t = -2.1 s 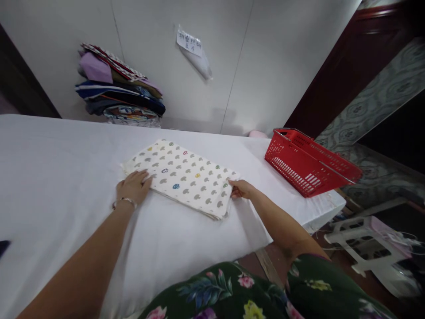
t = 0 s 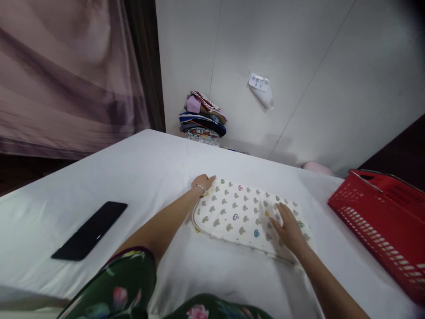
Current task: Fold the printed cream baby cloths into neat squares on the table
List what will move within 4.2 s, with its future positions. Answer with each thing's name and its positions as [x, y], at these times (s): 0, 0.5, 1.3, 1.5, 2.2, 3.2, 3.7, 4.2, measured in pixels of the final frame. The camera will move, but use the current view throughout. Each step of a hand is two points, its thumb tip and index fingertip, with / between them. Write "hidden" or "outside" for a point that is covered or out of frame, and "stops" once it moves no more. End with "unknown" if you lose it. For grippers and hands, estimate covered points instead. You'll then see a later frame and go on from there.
left hand: [214, 176]/[209, 182] [218, 178]/[214, 174] [204, 197]/[199, 190] [197, 211]/[194, 212] [195, 219]/[193, 224] [192, 219]/[192, 226] [190, 225]/[190, 227] [196, 227]/[197, 228]
right hand: [274, 219]/[277, 206] [260, 218]/[260, 207] [291, 225]/[293, 217] [275, 234]/[272, 226] [201, 223]/[201, 226] [196, 229]/[196, 225] [200, 224]/[197, 226] [209, 215]/[206, 216]

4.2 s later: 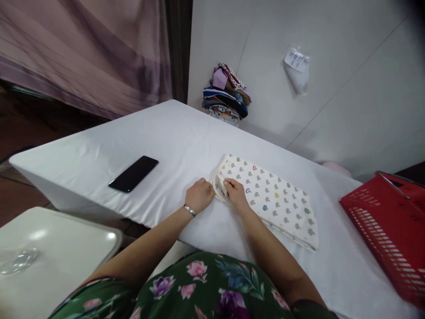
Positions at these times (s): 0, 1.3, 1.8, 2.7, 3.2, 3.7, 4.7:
left hand: [212, 190]/[212, 191] [210, 186]/[210, 191] [212, 189]/[211, 194] [206, 184]/[207, 186] [206, 185]/[206, 188] [212, 183]/[212, 181] [218, 194]/[222, 193]
right hand: [225, 182]/[221, 183] [217, 191]/[215, 190] [224, 184]/[221, 183] [216, 190]/[214, 188] [214, 195]/[211, 193] [224, 204]/[218, 195] [257, 220]/[251, 212]

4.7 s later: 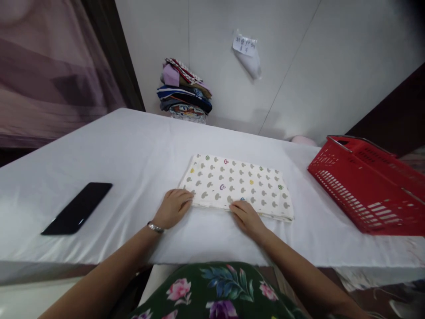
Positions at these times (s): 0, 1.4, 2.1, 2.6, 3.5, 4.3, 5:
left hand: [190, 201]/[195, 198] [211, 167]/[206, 157] [209, 166]/[201, 157] [209, 166]/[202, 157] [200, 167]/[194, 158] [209, 207]/[210, 204] [215, 205]/[217, 201]

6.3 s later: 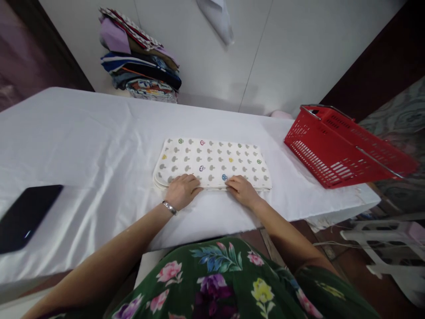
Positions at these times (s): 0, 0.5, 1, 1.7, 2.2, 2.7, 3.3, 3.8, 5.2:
left hand: [202, 187]/[198, 187] [201, 181]/[197, 185] [201, 180]/[197, 185] [200, 180]/[198, 185] [202, 185]/[204, 180] [209, 188]/[210, 187] [214, 186]/[214, 185] [212, 188]/[213, 189] [201, 177]/[202, 170]
right hand: [228, 187]/[224, 186] [230, 183]/[225, 182] [229, 185]/[223, 183] [226, 184]/[222, 185] [228, 188]/[224, 189] [229, 188]/[224, 188] [228, 187]/[224, 186] [228, 189]/[224, 187] [231, 145]/[233, 142]

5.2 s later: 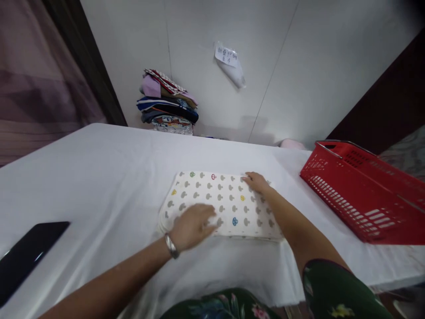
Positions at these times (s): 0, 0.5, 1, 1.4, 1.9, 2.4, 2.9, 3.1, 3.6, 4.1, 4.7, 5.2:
cream cloth with mushroom print: [223, 203] [225, 204] [216, 182] [219, 182] [220, 183] [220, 182] [221, 183] [221, 183] [221, 184] [220, 184] stops
left hand: [212, 220]/[214, 210] [191, 169]/[188, 167] [191, 167]/[189, 165] [213, 205]/[213, 204] [212, 198]/[210, 201] [223, 205]/[225, 204] [224, 204]/[224, 205] [226, 204]/[227, 205] stops
right hand: [245, 178]/[246, 175] [261, 178]/[264, 178] [246, 168]/[244, 167] [233, 204]/[231, 203] [234, 202]/[231, 201] [237, 202]/[233, 203] [238, 202]/[233, 204] [238, 203]/[233, 203] [237, 204]/[231, 204] [235, 203]/[230, 203] [247, 201]/[245, 201] [268, 207]/[264, 208]

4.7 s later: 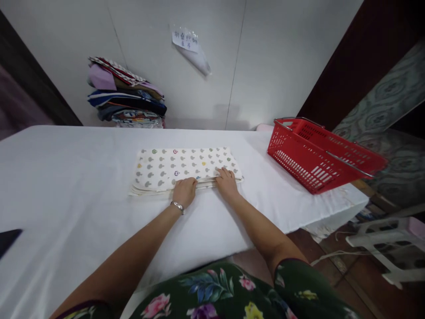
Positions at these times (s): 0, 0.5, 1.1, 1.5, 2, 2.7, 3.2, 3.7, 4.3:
left hand: [196, 182]/[197, 186] [198, 184]/[200, 185] [197, 185]/[199, 186] [196, 180]/[196, 183] [203, 186]/[204, 184] [217, 182]/[217, 184] stops
right hand: [217, 181]/[216, 182] [236, 182]/[233, 184] [234, 181]/[231, 181] [234, 176]/[231, 177] [232, 179]/[229, 177] [226, 181]/[222, 179] [227, 182]/[221, 178] [228, 180]/[222, 177] [224, 182]/[221, 179]

